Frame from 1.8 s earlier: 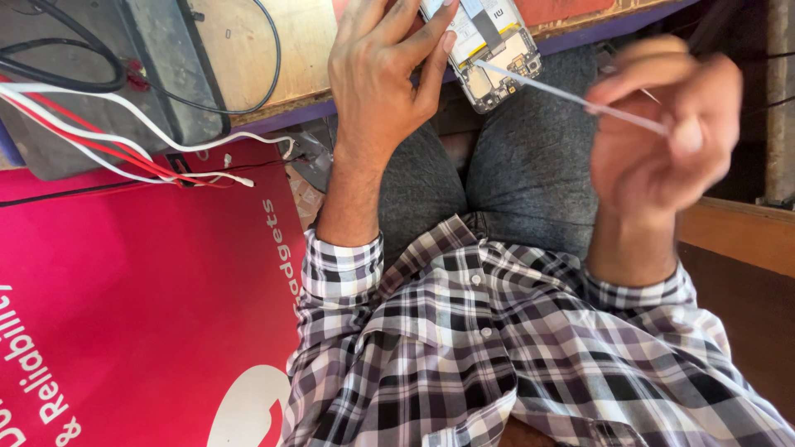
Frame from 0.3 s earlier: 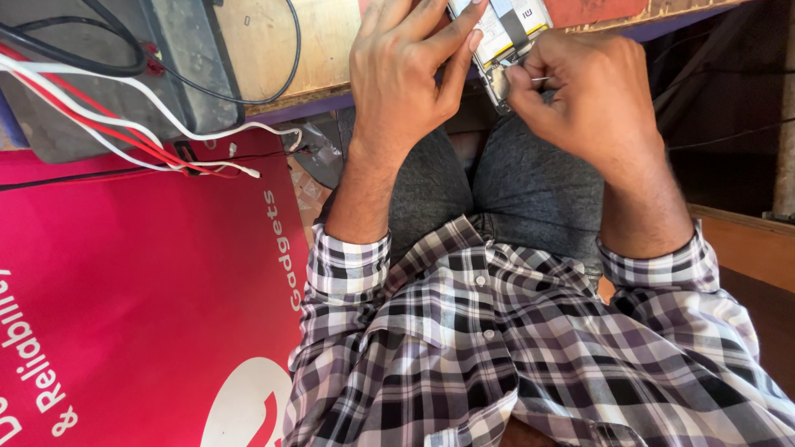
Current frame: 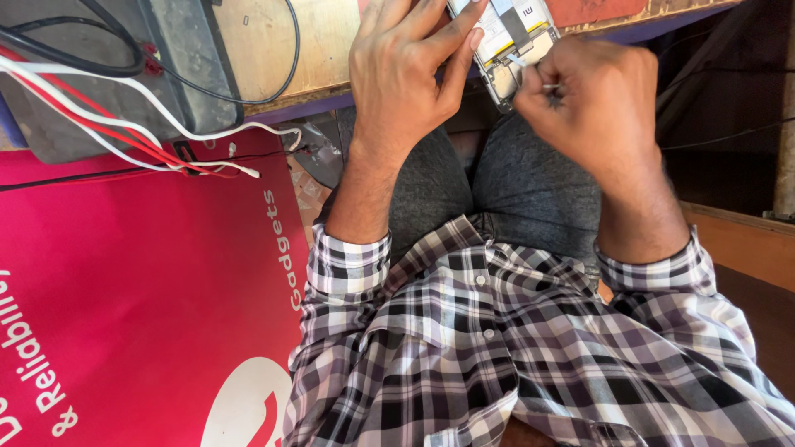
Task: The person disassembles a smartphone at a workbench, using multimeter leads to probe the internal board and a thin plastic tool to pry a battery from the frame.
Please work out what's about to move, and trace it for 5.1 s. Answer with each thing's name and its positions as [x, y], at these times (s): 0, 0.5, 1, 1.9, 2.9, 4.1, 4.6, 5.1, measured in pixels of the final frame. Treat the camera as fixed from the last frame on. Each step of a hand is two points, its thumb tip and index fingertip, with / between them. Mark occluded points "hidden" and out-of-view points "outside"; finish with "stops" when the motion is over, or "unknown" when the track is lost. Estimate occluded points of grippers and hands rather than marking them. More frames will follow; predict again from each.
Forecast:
opened smartphone: [501, 27] [503, 31] [505, 33] [503, 33] [503, 38] stops
white adhesive strip: [528, 77] [500, 106] [545, 76] [560, 93] [534, 133] [596, 136] [582, 166] [630, 154]
right hand: [534, 75]/[555, 88] [489, 122]/[511, 133] [576, 96]/[589, 120] [602, 121]/[612, 150] [570, 191]/[586, 215] [627, 239]/[641, 256] [650, 292]/[675, 315] [751, 284]/[732, 275]

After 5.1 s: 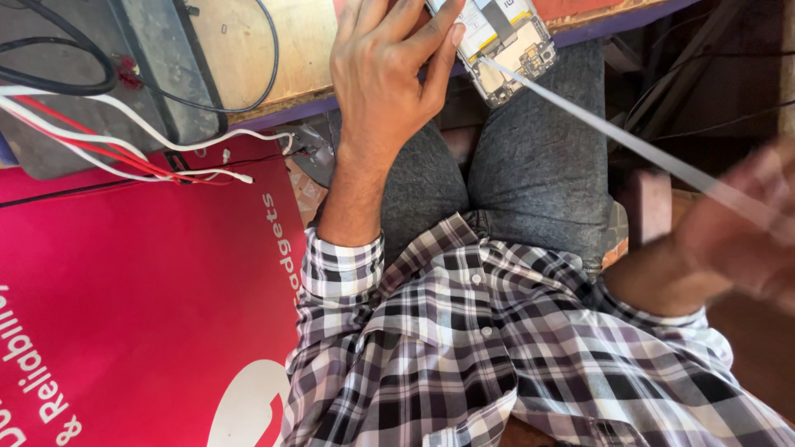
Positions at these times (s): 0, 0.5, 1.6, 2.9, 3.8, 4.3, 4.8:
opened smartphone: [492, 29] [494, 27] [498, 25] [495, 21] outside stops
white adhesive strip: [627, 140] [527, 83] [525, 115] [629, 136] hidden hidden hidden
white phone battery with yellow edges: [486, 17] [489, 15] [491, 14] [487, 9] outside stops
left hand: [460, 23]/outside [463, 23]/outside [461, 18]/outside [453, 15]/outside [588, 161]/[614, 123] [582, 142]/[591, 119] [559, 127]/[561, 114]
right hand: [753, 272]/[732, 263] [543, 106]/[576, 108] [559, 142]/[569, 192] [626, 134]/[633, 134] [574, 137]/[579, 125] [630, 139]/[654, 119] [577, 139]/[605, 119]

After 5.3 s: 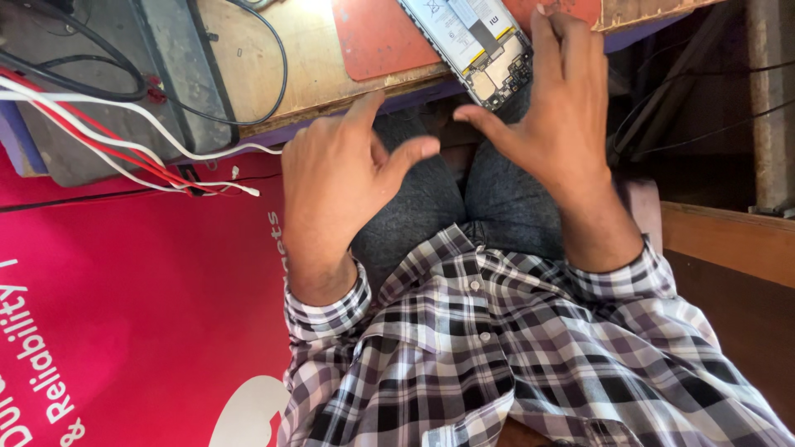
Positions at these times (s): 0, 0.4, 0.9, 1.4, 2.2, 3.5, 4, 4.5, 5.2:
opened smartphone: [473, 34] [518, 73] [546, 143] [561, 164] [521, 114] [516, 96] [460, 83] [468, 88] [492, 106]
white phone battery with yellow edges: [463, 22] [502, 66] [520, 142] [535, 176] [514, 149] [509, 128] [465, 111] [472, 115] [492, 142]
left hand: [438, 146]/[383, 100] [495, 138]/[491, 60] [434, 198]/[490, 127] [533, 216]/[518, 140] [535, 166]/[500, 93] [534, 137]/[489, 57] [508, 116]/[449, 34] [509, 136]/[448, 37] [532, 158]/[453, 57]
right hand: [470, 114]/[540, 19] [533, 130]/[568, 35] [585, 186]/[577, 107] [610, 198]/[582, 138] [570, 125]/[585, 110] [541, 127]/[550, 117] unknown

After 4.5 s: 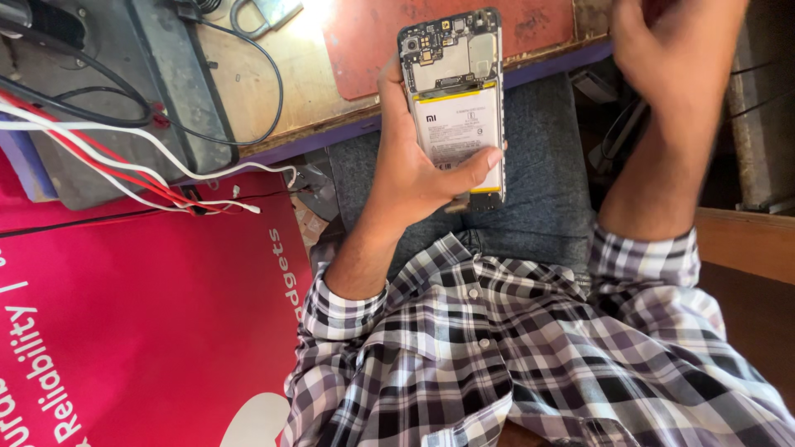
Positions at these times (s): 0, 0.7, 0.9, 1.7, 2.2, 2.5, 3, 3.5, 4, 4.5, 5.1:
opened smartphone: [455, 109] [477, 127] [476, 127] [478, 141] [483, 145] [486, 152] [482, 147] [479, 147] [485, 150] [444, 139] [431, 132]
black tweezers: hidden [650, 190] [638, 188] [639, 119] [640, 131] [642, 140] [639, 134] [634, 171] [635, 176] [656, 125] [596, 207]
white phone battery with yellow edges: [460, 134] [478, 160] [476, 158] [472, 172] [475, 177] [476, 181] [474, 176] [473, 174] [473, 177] [440, 168] [439, 161]
left hand: [494, 154]/[433, 65] [516, 174]/[436, 83] [514, 172]/[435, 80] [522, 189]/[452, 88] [523, 196]/[460, 89] [520, 202]/[465, 92] [514, 194]/[478, 104] [510, 195]/[482, 106] [501, 199]/[486, 108] [468, 178]/[462, 82] [482, 174]/[418, 79]

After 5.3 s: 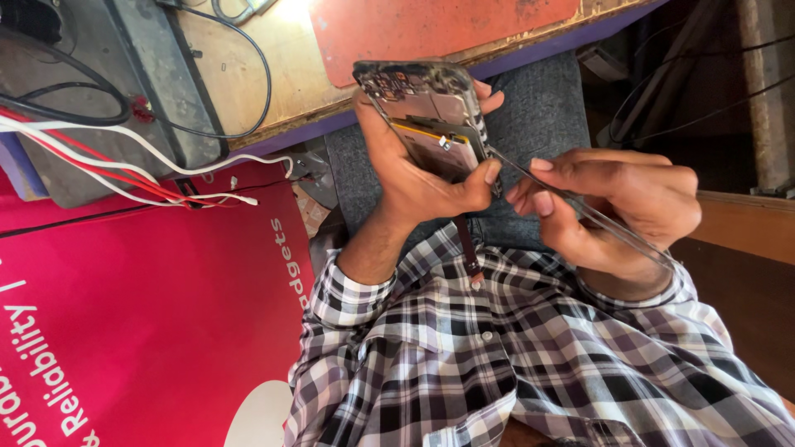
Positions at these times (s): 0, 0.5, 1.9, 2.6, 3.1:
opened smartphone: [429, 122] [451, 125] [445, 103] [439, 111] [434, 108]
black tweezers: [581, 207] [592, 178] [573, 187] [562, 197] [556, 196]
white phone battery with yellow edges: [437, 151] [453, 153] [461, 132] [461, 152] [457, 144]
left hand: [492, 160]/[403, 66] [510, 169]/[432, 78] [509, 157]/[454, 73] [513, 158]/[452, 85] [506, 135]/[446, 78]
right hand: [539, 186]/[545, 175] [538, 169]/[529, 159] [508, 164]/[519, 140] [496, 167]/[501, 149] [490, 155]/[496, 140]

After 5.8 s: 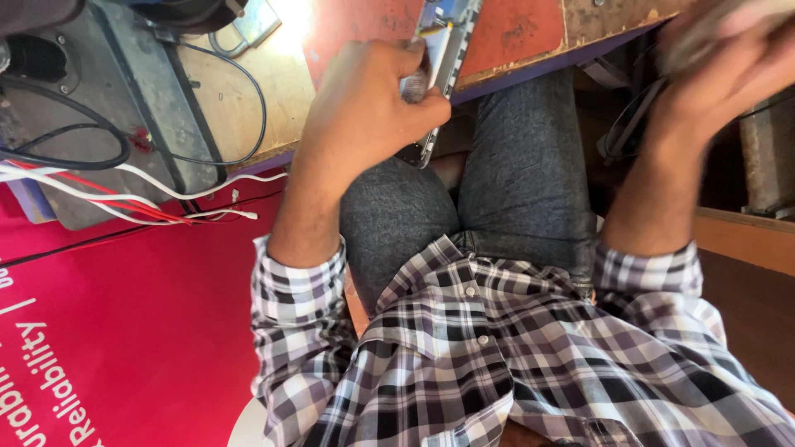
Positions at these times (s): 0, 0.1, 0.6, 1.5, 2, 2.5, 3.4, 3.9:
opened smartphone: [443, 62] [451, 56] outside outside [436, 0] [436, 3] stops
dirty plastic squeeze bottle: hidden [616, 35] outside outside outside outside outside outside
white phone battery with yellow edges: [427, 65] [433, 60] [427, 5] stops
left hand: [439, 94]/[419, 70] [441, 84]/[422, 74] [429, 32]/[418, 24] [427, 32]/[419, 24] [422, 32]/[419, 22] [424, 37]/[421, 4] [427, 39]/[423, 5] [420, 44]/[418, 9]

